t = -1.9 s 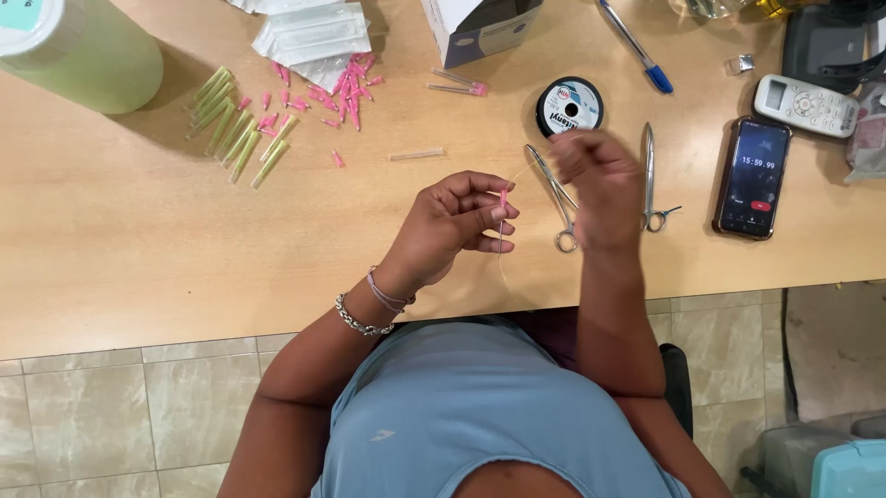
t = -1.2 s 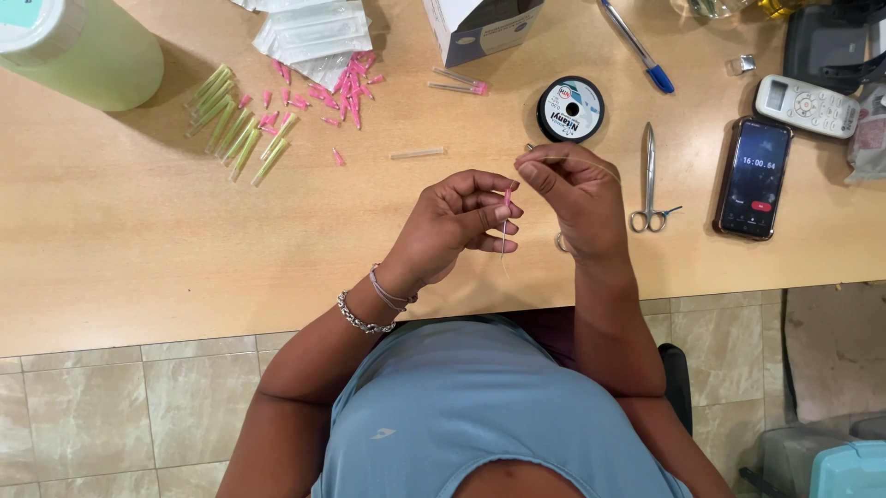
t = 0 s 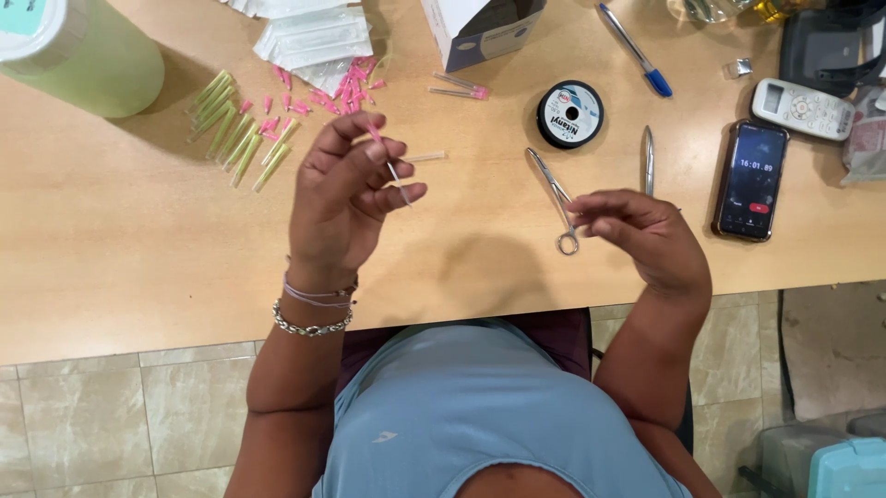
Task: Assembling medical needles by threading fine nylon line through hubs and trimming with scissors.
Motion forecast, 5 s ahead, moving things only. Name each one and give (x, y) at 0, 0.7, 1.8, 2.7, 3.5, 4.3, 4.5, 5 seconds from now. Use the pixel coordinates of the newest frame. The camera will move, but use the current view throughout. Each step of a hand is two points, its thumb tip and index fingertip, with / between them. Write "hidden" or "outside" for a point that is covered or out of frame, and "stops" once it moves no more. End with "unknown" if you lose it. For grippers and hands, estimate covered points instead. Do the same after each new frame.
curved metal forceps: (558, 199) (568, 204) (478, 222) (489, 221) (489, 222) (489, 222) (490, 220) (489, 228)
thin metal needle: (397, 183) (490, 160) (499, 161) (509, 166) (507, 168) (510, 168) (510, 168) (501, 178)
pink needle hub: (375, 134) (463, 161) (467, 165) (477, 171) (478, 175) (480, 175) (481, 173) (479, 182)
left hand: (377, 150)/(378, 121) (461, 166)/(449, 158) (467, 168)/(457, 161) (476, 173)/(480, 168) (476, 175)/(479, 176) (480, 174)/(484, 175) (480, 173)/(484, 178) (474, 177)/(481, 184)
right hand: (595, 226)/(581, 201) (571, 256)/(592, 234) (452, 260)/(468, 255) (457, 258)/(483, 263) (461, 258)/(481, 261) (459, 254)/(481, 263) (461, 250)/(481, 261) (478, 266)/(482, 278)

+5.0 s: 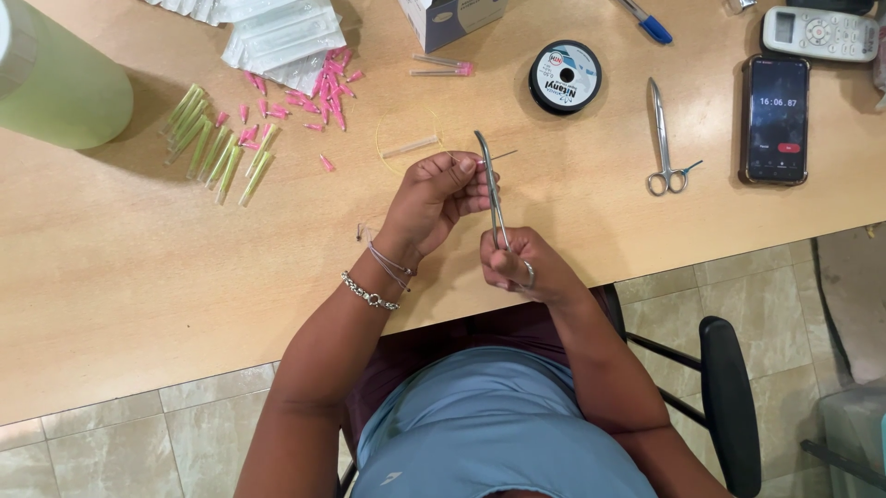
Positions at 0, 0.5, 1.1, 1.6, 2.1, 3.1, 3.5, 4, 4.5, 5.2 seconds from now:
curved metal forceps: (496, 205) (492, 196) (504, 224) (570, 196) (562, 172) (518, 163) stops
thin metal needle: (501, 156) (512, 155) (502, 142) (487, 121) (502, 134) (589, 166) (831, 162) (882, 167) (719, 173) (502, 182)
pink needle hub: (478, 165) (480, 159) (477, 156) (462, 145) (471, 153) (501, 175) (415, 161) hidden hidden (385, 75)
fine yellowish nylon line: (390, 133) (396, 127) (425, 123) (417, 121) (416, 121) (532, 173) hidden hidden hidden hidden
left hand: (471, 159)/(481, 167) (476, 158)/(478, 164) (477, 155)/(482, 153) (458, 143)/(468, 142) (466, 150)/(479, 155) (498, 174)/(504, 173) (411, 166)/(412, 160) outside (336, 141)/(339, 127) (490, 183)/(491, 179)
right hand: (490, 255)/(497, 269) (457, 237)/(498, 246) (466, 283)/(494, 252) (566, 249)/(608, 197) (574, 220)/(601, 167) (562, 163)/(563, 172) (798, 161)/(791, 161) (848, 158)/(859, 166) (641, 158)/(646, 158) (513, 168)/(518, 174)

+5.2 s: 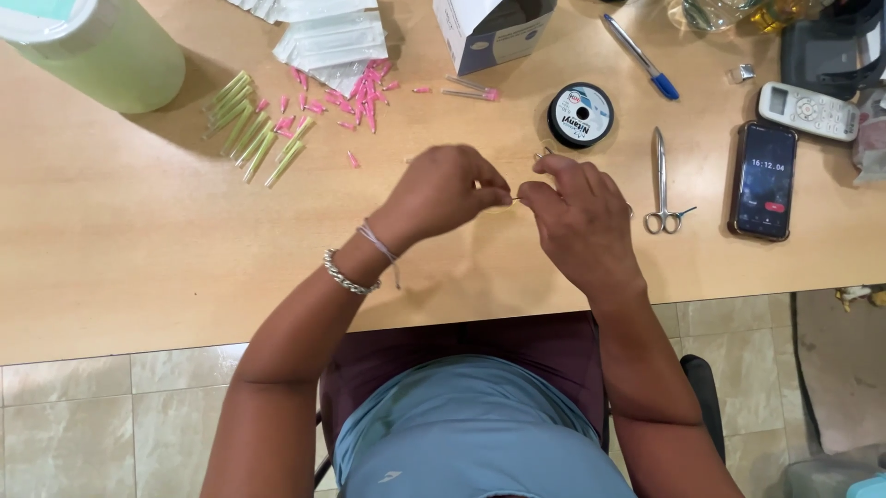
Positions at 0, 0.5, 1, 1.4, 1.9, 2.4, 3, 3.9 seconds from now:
curved metal forceps: (544, 154) (544, 154) (544, 154) (544, 154) (544, 154) (544, 154) (544, 154) (579, 197)
thin metal needle: (514, 198) (507, 193) (518, 208) (515, 209) (517, 209) (517, 210) (504, 199) (476, 162)
fine yellowish nylon line: hidden (525, 176) (521, 172) (508, 163) (510, 172) (512, 176) (499, 160) (481, 138)
left hand: (503, 198)/(504, 195) (510, 197)/(510, 188) (512, 213)/(513, 206) (511, 216)/(512, 209) (511, 224)/(514, 212) (512, 226)/(514, 214) (502, 201)/(505, 194) (476, 166)/(479, 156)
right hand: (526, 187)/(529, 192) (543, 184)/(541, 178) (528, 186)/(525, 192) (525, 191)/(526, 200) (532, 192)/(533, 203) (532, 193)/(531, 208) (550, 209)/(546, 210) (580, 254)/(600, 231)

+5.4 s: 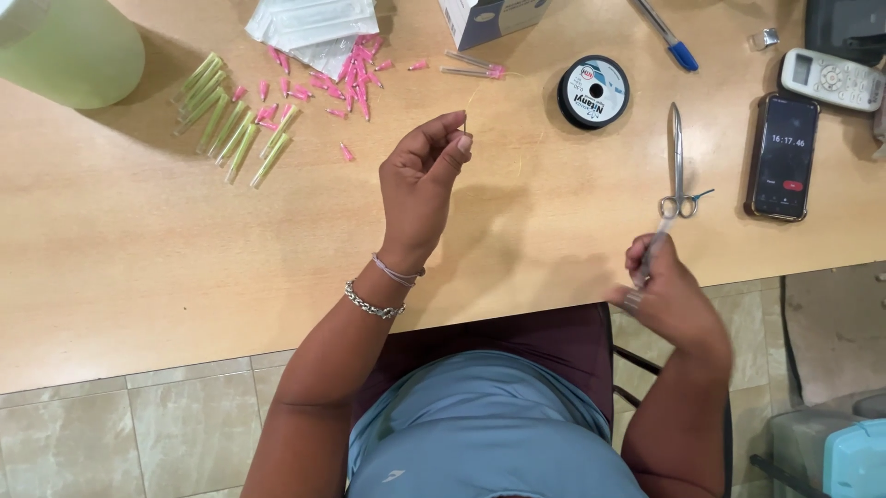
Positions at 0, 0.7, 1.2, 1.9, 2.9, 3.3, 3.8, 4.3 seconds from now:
curved metal forceps: (648, 257) (517, 193) (523, 194) (521, 201) (525, 198) (525, 198) (543, 254) (637, 119)
thin metal needle: (465, 129) (512, 156) (520, 160) (519, 168) (520, 164) (520, 163) (486, 144) (513, 170)
fine yellowish nylon line: (473, 97) (556, 105) (556, 120) (547, 150) (542, 161) (544, 166) (526, 155) (510, 147)
left hand: (466, 139)/(461, 115) (503, 169)/(503, 158) (506, 178)/(509, 164) (505, 179)/(508, 172) (502, 178)/(512, 169) (500, 176)/(512, 168) (482, 153)/(483, 133) (511, 181)/(513, 171)
right hand: (604, 295)/(634, 258) (580, 279)/(486, 248) (576, 288)/(494, 255) (560, 296)/(493, 261) (548, 288)/(512, 264) (535, 283)/(514, 265) (511, 337)/(524, 296) (533, 149)/(576, 151)

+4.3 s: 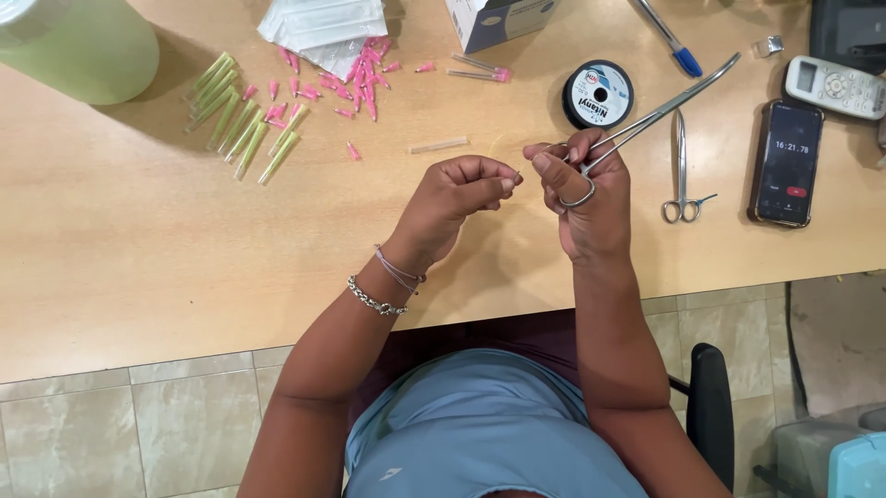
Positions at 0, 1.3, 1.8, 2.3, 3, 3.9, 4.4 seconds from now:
curved metal forceps: (637, 127) (652, 128) (662, 197) (649, 212) (649, 205) stops
steel scissors with blue tie: (681, 166) (681, 166) (681, 166) (681, 166) (686, 175) (589, 215) (591, 218)
thin metal needle: (515, 176) (522, 185) hidden hidden (568, 156) (577, 158) (579, 160)
fine yellowish nylon line: (512, 152) (509, 151) hidden hidden hidden (592, 145) (595, 146)
left hand: (513, 186)/(515, 176) (516, 195)/(517, 185) (501, 167)/(498, 162) (525, 142)/(517, 144) (563, 150)/(560, 152) stops
right hand: (535, 155)/(577, 158) (536, 163)/(573, 157) (566, 237)/(599, 213) (632, 242)/(647, 206) (685, 214)/(696, 199) (545, 259)/(556, 252) (547, 261)/(567, 263)

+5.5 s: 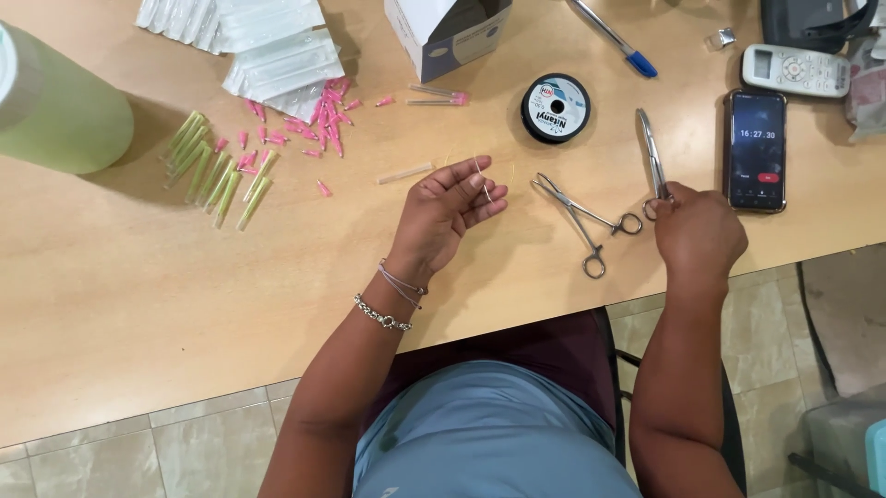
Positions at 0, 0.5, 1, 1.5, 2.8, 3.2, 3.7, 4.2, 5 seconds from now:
curved metal forceps: (580, 217) (580, 217) (580, 217) (580, 217) (580, 217) (578, 222) (590, 225) (508, 227) (499, 226)
thin metal needle: (483, 183) (485, 188) (483, 180) (488, 181) (484, 178) (488, 186) (483, 185) (503, 183) (504, 185)
fine yellowish nylon line: (509, 163) (480, 144) (472, 123) (476, 124) (474, 147) (475, 150) (474, 151) (466, 145) (487, 159)
left hand: (479, 180)/(488, 163) (485, 181)/(491, 169) (483, 185)/(490, 179) (490, 190)/(496, 185) (482, 179)/(486, 173) (485, 181)/(486, 175) (483, 178)/(484, 172) (496, 193)/(497, 182) (493, 201)/(502, 189)
right hand: (671, 202)/(655, 207) (484, 156)/(476, 165) (482, 156)/(489, 164) (488, 152)/(490, 160) (586, 216)/(589, 194) (593, 267)/(604, 224) (595, 267)/(617, 243) (547, 272)/(489, 263) (547, 263)/(498, 271)

